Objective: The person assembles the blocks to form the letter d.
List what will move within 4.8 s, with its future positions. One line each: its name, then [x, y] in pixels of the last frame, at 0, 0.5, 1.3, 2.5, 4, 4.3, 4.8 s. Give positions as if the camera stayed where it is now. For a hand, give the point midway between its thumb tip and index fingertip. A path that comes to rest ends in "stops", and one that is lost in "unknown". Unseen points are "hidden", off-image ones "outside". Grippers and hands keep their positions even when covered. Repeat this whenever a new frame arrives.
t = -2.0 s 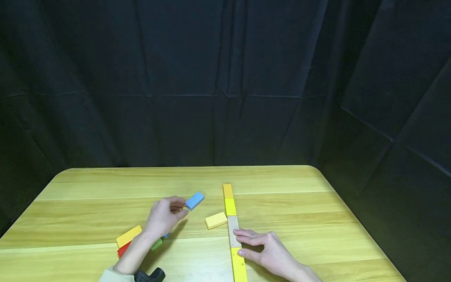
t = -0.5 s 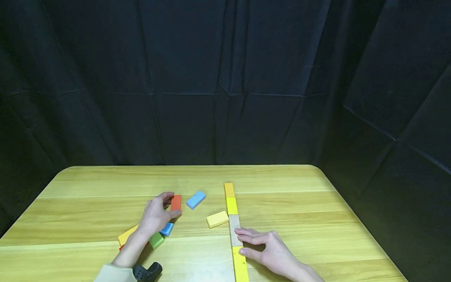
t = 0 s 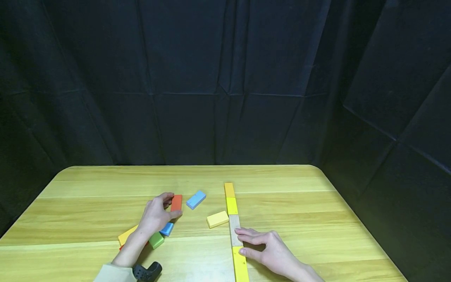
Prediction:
orange-red block: [177, 204] [178, 203] [180, 209] [194, 228] [197, 230] stops
left hand: [188, 200] [189, 200] [192, 206] [207, 224] stops

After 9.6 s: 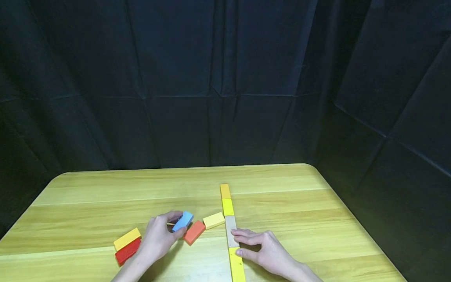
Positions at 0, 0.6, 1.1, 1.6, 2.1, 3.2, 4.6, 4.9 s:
long light blue block: [183, 222] [181, 241] [178, 251] [179, 255] [182, 257] [186, 257] stops
left hand: [196, 217] [195, 238] [192, 247] [193, 251] stops

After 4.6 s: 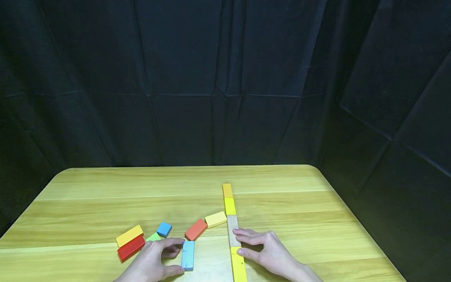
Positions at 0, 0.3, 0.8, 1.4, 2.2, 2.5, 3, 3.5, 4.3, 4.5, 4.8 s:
left hand: [196, 251] [196, 251] [190, 244] [161, 226] [148, 225] stops

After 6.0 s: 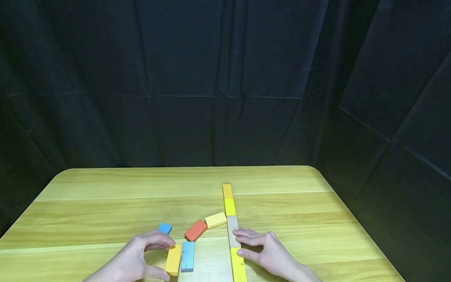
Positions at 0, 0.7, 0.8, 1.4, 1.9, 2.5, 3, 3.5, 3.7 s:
golden yellow block: [173, 259] [186, 277] stops
left hand: [183, 253] [190, 277] [190, 279] [190, 278] [191, 275] [193, 273] [179, 262] [159, 245] [156, 244]

